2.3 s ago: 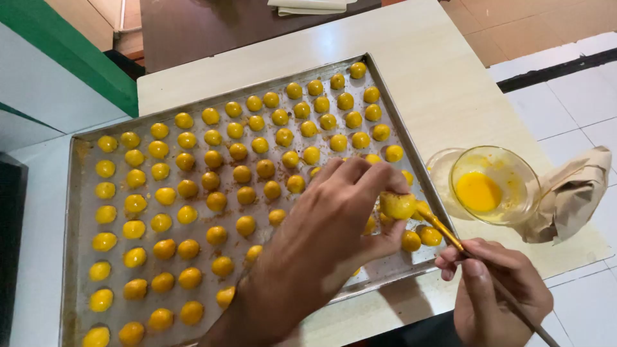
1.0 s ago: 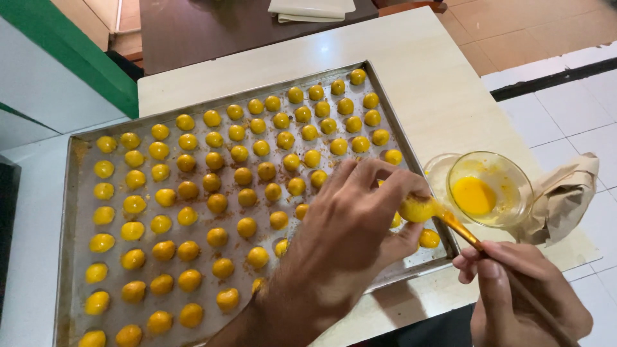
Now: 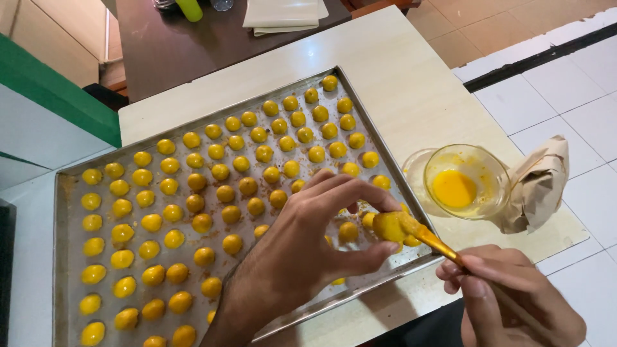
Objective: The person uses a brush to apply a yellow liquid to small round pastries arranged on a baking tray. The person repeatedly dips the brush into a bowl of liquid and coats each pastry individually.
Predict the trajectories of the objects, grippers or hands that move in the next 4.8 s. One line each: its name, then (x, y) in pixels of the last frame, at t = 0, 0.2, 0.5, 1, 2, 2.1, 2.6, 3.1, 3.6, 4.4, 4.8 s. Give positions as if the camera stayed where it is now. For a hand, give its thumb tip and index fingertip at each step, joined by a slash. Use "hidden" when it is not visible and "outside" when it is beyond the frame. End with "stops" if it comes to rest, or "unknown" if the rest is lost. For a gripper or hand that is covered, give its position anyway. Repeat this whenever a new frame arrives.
pastry brush with gold ferrule: (482, 279) (479, 283) (482, 292) (493, 291) (481, 306) (481, 305) (502, 294) (493, 306) (503, 310) (510, 302) (505, 313)
round yellow pastry: (391, 227) (388, 226) (391, 229) (396, 238) (402, 237) (403, 236) (401, 242) (401, 240) (414, 251) (413, 256) (418, 259)
left hand: (395, 254)/(389, 215) (387, 252)/(386, 214) (389, 252)/(387, 216) (393, 262)/(393, 226) (400, 259)/(397, 222) (401, 260)/(398, 222) (399, 266)/(398, 226) (399, 263)/(397, 222) (415, 276)/(417, 230) (414, 283)/(414, 220) (419, 282)/(416, 220)
right hand: (471, 270)/(468, 254) (463, 275)/(461, 261) (466, 283)/(464, 268) (480, 286)/(478, 274) (466, 293)/(463, 278) (467, 290)/(465, 277) (491, 285)/(487, 271) (488, 298)/(478, 283) (492, 303)/(478, 291) (501, 301)/(492, 282) (491, 306)/(484, 289)

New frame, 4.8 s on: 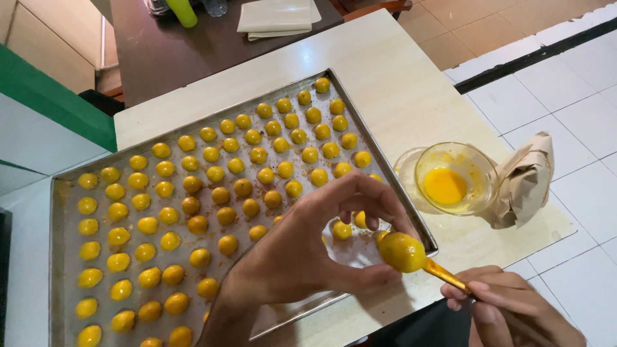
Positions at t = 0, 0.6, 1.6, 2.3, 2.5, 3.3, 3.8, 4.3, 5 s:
pastry brush with gold ferrule: (492, 305) (491, 285) (486, 292) (491, 288) (499, 287) (470, 303) (468, 300) (471, 284) (497, 290)
round yellow pastry: (401, 252) (390, 239) (390, 239) (391, 244) (390, 246) (388, 240) (388, 240) (378, 231) (388, 239)
left hand: (403, 274)/(399, 213) (394, 260)/(391, 206) (397, 262)/(387, 208) (395, 267)/(384, 216) (395, 268)/(386, 215) (392, 262)/(386, 206) (395, 263)/(393, 202) (387, 254)/(383, 194) (395, 260)/(393, 212)
right hand: (479, 299)/(472, 282) (476, 278)/(475, 265) (478, 287)/(470, 274) (476, 278)/(471, 267) (485, 280)/(480, 268) (454, 299)/(449, 283) (446, 288)/(447, 277) (446, 272)/(444, 264) (477, 279)/(481, 265)

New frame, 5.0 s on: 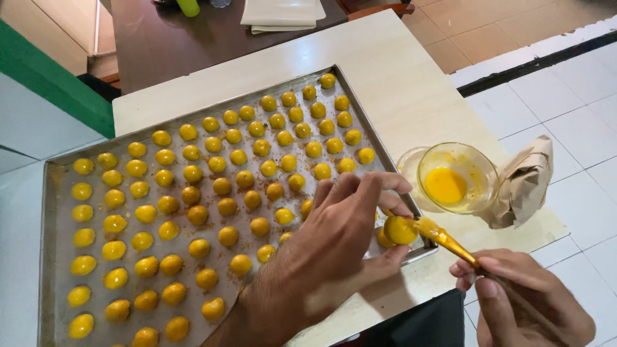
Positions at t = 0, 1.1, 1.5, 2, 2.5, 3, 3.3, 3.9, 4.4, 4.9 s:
pastry brush with gold ferrule: (501, 283) (503, 277) (524, 280) (506, 282) (491, 288) (491, 280) (470, 287) (492, 285) (497, 283) (499, 293)
round yellow pastry: (401, 229) (401, 229) (402, 227) (402, 229) (408, 230) (405, 227) hidden hidden hidden (415, 243)
left hand: (407, 251)/(407, 202) (381, 239)/(407, 202) (382, 241)/(410, 197) (389, 238)/(412, 201) (385, 234)/(413, 198) (383, 217)/(406, 192) (386, 201)/(404, 192) (387, 204)/(404, 192) (378, 216)/(398, 205) (418, 267)/(416, 209)
right hand: (483, 273)/(486, 259) (479, 264)/(475, 254) (521, 268)/(515, 258) (500, 260)/(488, 258) (480, 279)/(477, 270) (475, 277)/(476, 265) (433, 275)/(431, 266) (474, 276)/(464, 255) (473, 271)/(472, 262) (484, 295)/(482, 276)

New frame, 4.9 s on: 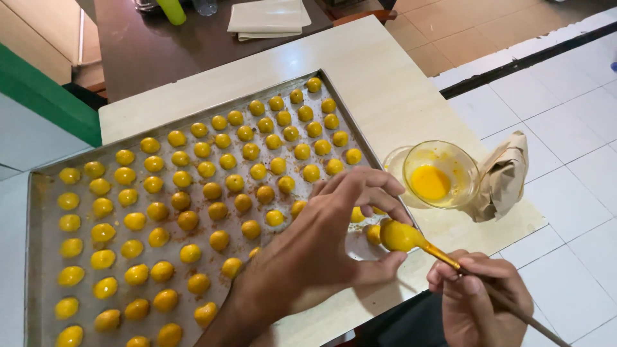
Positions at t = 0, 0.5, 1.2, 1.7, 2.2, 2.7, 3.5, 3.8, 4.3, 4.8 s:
pastry brush with gold ferrule: (480, 281) (479, 297) (532, 299) (524, 309) (557, 245) (475, 199) (510, 222) (484, 226) (487, 230) (479, 232)
round yellow pastry: (397, 235) (435, 235) (447, 242) (436, 231) (414, 202) (393, 199) (387, 191) (389, 193) (386, 191) (387, 189)
left hand: (401, 258)/(396, 202) (433, 248)/(434, 202) (447, 252)/(437, 210) (424, 229)/(444, 209) (416, 210)/(403, 180) (399, 212)/(389, 189) (392, 201)/(379, 179) (392, 194)/(380, 174) (387, 194)/(377, 171) (389, 192)/(376, 171)
right hand: (467, 283)/(465, 266) (471, 299)/(469, 282) (515, 300)/(516, 287) (511, 301)/(511, 293) (506, 220)/(507, 210) (447, 196)/(442, 189) (473, 196)/(474, 198) (461, 206)/(465, 206) (466, 210)/(467, 197) (461, 222)/(460, 205)

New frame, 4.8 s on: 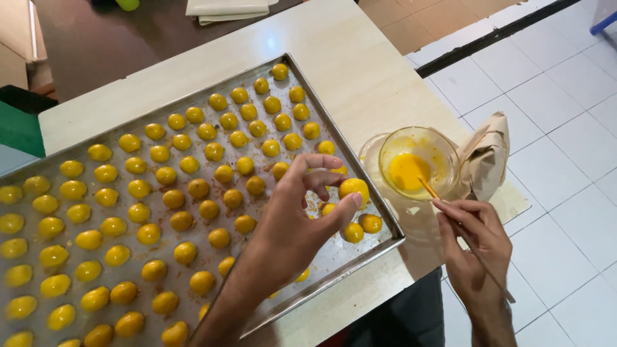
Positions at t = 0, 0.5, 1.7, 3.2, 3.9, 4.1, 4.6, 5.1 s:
pastry brush with gold ferrule: (458, 227) (461, 228) (466, 263) (500, 289) (510, 298) (493, 314) (515, 311) (525, 310)
round yellow pastry: (354, 193) (354, 196) (377, 213) (403, 221) (409, 230) (403, 224) (415, 232) (419, 240)
left hand: (355, 197)/(341, 173) (355, 199)/(342, 176) (370, 210)/(379, 192) (390, 222)/(394, 203) (402, 233)/(393, 206) (399, 231)/(387, 199) (407, 239)/(401, 210) (406, 242)/(404, 212)
right hand: (439, 216)/(438, 199) (439, 214)/(439, 195) (453, 261)/(451, 245) (492, 283)/(489, 269) (508, 295)/(503, 273) (480, 305)/(476, 302) (511, 308)/(508, 289) (524, 307)/(521, 284)

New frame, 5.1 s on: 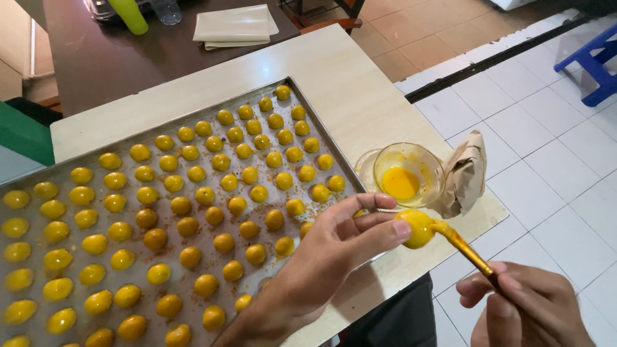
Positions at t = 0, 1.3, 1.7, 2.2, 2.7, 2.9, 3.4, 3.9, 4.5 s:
pastry brush with gold ferrule: (505, 294) (508, 295) (493, 298) (469, 299) (457, 295) (463, 293) (488, 289) (494, 288) (455, 299)
round yellow pastry: (414, 228) (409, 220) (407, 216) (405, 213) (407, 213) (408, 214) (408, 220) (406, 224) (401, 221)
left hand: (403, 227)/(400, 207) (404, 224)/(389, 201) (404, 224)/(382, 198) (400, 219)/(381, 193) (398, 216)/(386, 198) (400, 218)/(388, 199) (403, 225)/(383, 197) (403, 229)/(379, 198) (397, 226)/(374, 195)
right hand: (504, 291)/(501, 272) (506, 293)/(505, 276) (486, 294)/(482, 282) (462, 295)/(463, 285) (448, 291)/(446, 279) (454, 288)/(450, 278) (486, 288)/(482, 269) (492, 287)/(490, 269) (445, 295)/(441, 281)

